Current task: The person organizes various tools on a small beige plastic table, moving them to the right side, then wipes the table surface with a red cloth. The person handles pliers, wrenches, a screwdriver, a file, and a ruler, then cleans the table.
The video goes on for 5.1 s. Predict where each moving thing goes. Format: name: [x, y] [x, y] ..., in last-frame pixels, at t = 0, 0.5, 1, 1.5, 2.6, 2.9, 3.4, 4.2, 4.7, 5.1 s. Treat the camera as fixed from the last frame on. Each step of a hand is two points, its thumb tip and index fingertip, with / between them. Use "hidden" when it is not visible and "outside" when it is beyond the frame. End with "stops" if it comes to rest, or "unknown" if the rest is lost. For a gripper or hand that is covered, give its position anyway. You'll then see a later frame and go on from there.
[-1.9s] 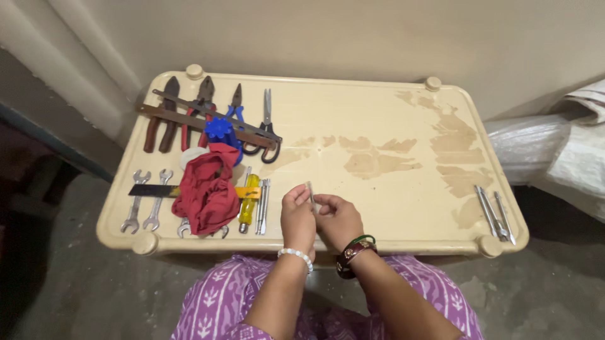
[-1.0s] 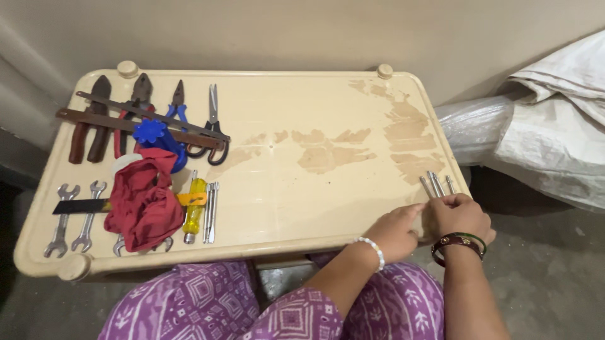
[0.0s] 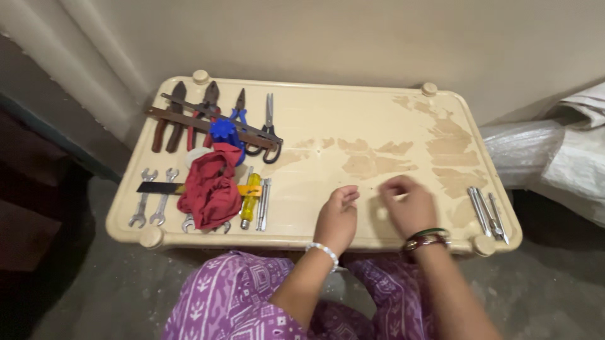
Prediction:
metal screwdriver bit: [261, 204] [261, 204] [268, 189] [310, 184] [457, 192] [469, 195] [460, 203] stops
metal screwdriver bit: [266, 205] [266, 205] [266, 205] [266, 205] [266, 205] [266, 205] [266, 205] [266, 205] [290, 201] [308, 190]
left hand: [354, 203]/[356, 188] [281, 208]/[276, 189] [277, 207]/[275, 192] [310, 205]/[304, 190] [436, 232]/[441, 208] [434, 233]/[440, 209] [375, 204]/[378, 182] [284, 218]/[276, 193] [293, 210]/[289, 190] [316, 203]/[314, 186]
right hand: [383, 189]/[386, 187] [295, 220]/[289, 212] [293, 221]/[288, 215] [310, 213]/[312, 204] [470, 215]/[470, 210] [481, 217]/[479, 211] [379, 191]/[380, 184] [298, 218]/[294, 201] [298, 217]/[295, 204] [315, 212]/[316, 197]

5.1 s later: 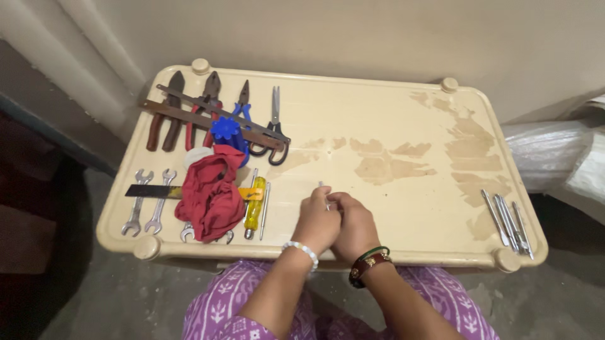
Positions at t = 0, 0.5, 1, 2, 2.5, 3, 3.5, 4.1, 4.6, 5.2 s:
metal screwdriver bit: [324, 195] [422, 193] [495, 206] [496, 219] stops
thin metal screwdriver bit: [265, 211] [265, 211] [265, 211] [265, 211] [295, 203] [327, 194] [362, 185] [476, 201] [491, 205] [496, 223]
left hand: [330, 206]/[328, 187] [425, 227]/[422, 205] [455, 243]/[457, 221] [320, 219]/[310, 194] [301, 221]/[294, 196] [318, 213]/[311, 191] [359, 187]/[353, 156] [442, 237]/[449, 201] [434, 242]/[445, 217] [336, 204]/[336, 189]
right hand: [329, 216]/[330, 200] [427, 211]/[428, 200] [501, 225]/[499, 216] [326, 206]/[321, 201] [322, 210]/[317, 207] [327, 211]/[324, 202] [369, 197]/[359, 195] [479, 223]/[478, 210] [496, 232]/[496, 222] [352, 212]/[344, 209]

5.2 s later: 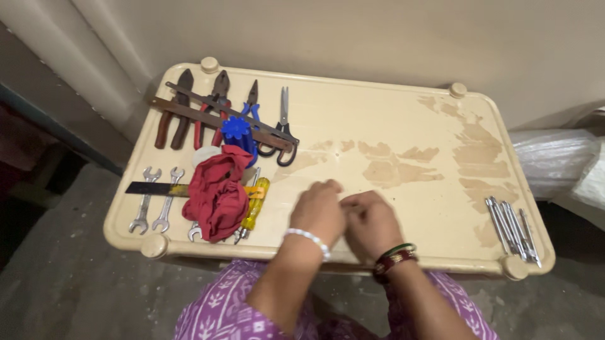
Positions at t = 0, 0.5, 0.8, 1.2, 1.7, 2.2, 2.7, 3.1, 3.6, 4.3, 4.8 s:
yellow screwdriver handle: [255, 206] [255, 206] [263, 195] [302, 203] [388, 182] [472, 202] [491, 205] [497, 202] stops
metal screwdriver bit: [255, 179] [255, 179] [255, 179] [255, 179] [255, 179] [255, 179] [255, 179] [255, 179] [255, 179] [272, 181] [328, 193]
left hand: [338, 205]/[338, 190] [250, 203]/[242, 180] [258, 207]/[234, 181] [302, 209]/[270, 181] [379, 196]/[373, 171] [445, 258]/[446, 216] [425, 245]/[437, 213] [372, 225]/[382, 204] [276, 198]/[272, 191] [259, 198]/[243, 180] [321, 204]/[300, 188]
right hand: [353, 213]/[345, 210] [327, 222]/[320, 219] [326, 222]/[319, 220] [328, 213]/[327, 206] [387, 189]/[381, 183] [466, 213]/[479, 208] [485, 220]/[501, 213] [418, 190]/[421, 181] [328, 216]/[324, 208] [327, 216]/[324, 211] [333, 204]/[329, 203]

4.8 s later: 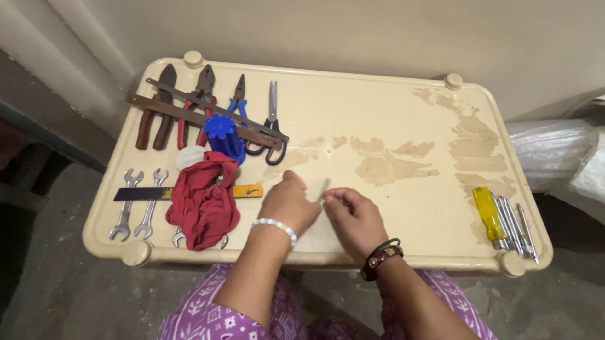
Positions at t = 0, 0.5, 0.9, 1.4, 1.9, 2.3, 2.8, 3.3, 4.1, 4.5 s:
metal screwdriver bit: [322, 193] [400, 181] [464, 196] [526, 209] [529, 218] [532, 226] stops
narrow dark hacksaw blade: [216, 110] [216, 110] [216, 110] [216, 110] [216, 110] [216, 110] [216, 110] [216, 110] [233, 118] [308, 113]
left hand: [316, 203]/[295, 186] [408, 228]/[402, 193] [431, 248]/[430, 212] [434, 248]/[437, 217] [435, 247]/[437, 218] [390, 210]/[388, 201] [318, 170]/[309, 159] [292, 156]/[284, 145] [301, 151]/[291, 143] [368, 168]/[360, 153]
right hand: [329, 203]/[326, 200] [402, 191]/[405, 182] [465, 207]/[471, 201] [529, 223]/[538, 218] [510, 206]/[512, 194] [396, 183]/[387, 178] [337, 195]/[337, 186] [319, 173]/[319, 162] [302, 154]/[301, 152] [363, 186]/[363, 184]

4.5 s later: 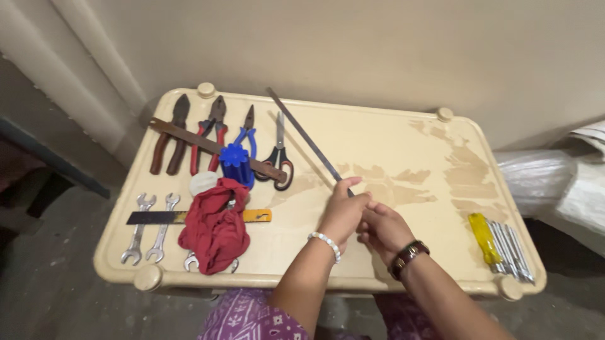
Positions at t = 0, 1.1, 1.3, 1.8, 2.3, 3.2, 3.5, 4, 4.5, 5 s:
narrow dark hacksaw blade: [311, 143] [460, 203] [462, 204] [460, 205] [460, 205] [460, 205] [460, 205] [460, 205] [460, 205] hidden
wide rusty hacksaw blade: [217, 149] [217, 149] [217, 149] [217, 149] [217, 149] [238, 148] [320, 148] [441, 190] [456, 211] [452, 214]
left hand: [367, 195]/[359, 180] [457, 266]/[459, 246] [460, 267]/[460, 248] [419, 224]/[421, 217] [304, 174]/[299, 163] [299, 177]/[282, 183] [368, 193]/[341, 185] [448, 236]/[435, 224] [447, 240]/[433, 229] [411, 229]/[408, 220]
right hand: [362, 211]/[361, 209] [477, 268]/[479, 264] [473, 274]/[482, 270] [414, 232]/[415, 224] [311, 200]/[306, 188] [304, 192]/[301, 190] [364, 209]/[362, 202] [456, 247]/[454, 243] [476, 271]/[476, 256] [416, 240]/[416, 228]

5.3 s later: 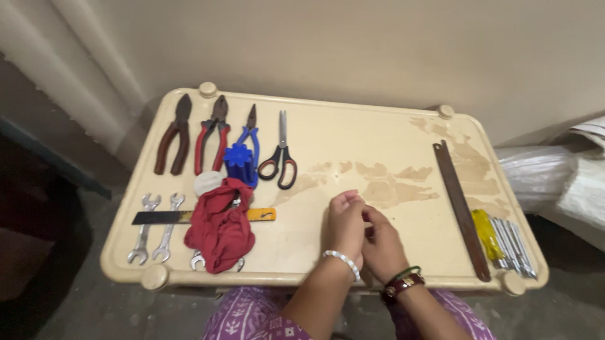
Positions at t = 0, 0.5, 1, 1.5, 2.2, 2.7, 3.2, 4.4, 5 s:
yellow and black saw blade: [189, 216] [190, 217] [239, 206] [324, 187] [442, 197] [471, 215] [466, 215] [467, 222] [467, 222]
black-handled scissors: [282, 149] [282, 149] [282, 149] [282, 149] [282, 149] [282, 149] [282, 149] [303, 164] [330, 187]
left hand: [359, 200]/[357, 193] [281, 192]/[274, 181] [289, 196]/[283, 183] [345, 197]/[346, 195] [450, 229]/[428, 212] [457, 243]/[440, 228] [439, 234]/[432, 225] [314, 187]/[295, 170] [338, 216]/[321, 217]
right hand: [353, 230]/[355, 205] [278, 229]/[278, 208] [298, 211]/[291, 205] [384, 180]/[379, 171] [465, 244]/[463, 240] [487, 263]/[497, 248] [469, 260]/[496, 252] [345, 233]/[342, 217] [345, 222]/[349, 204]

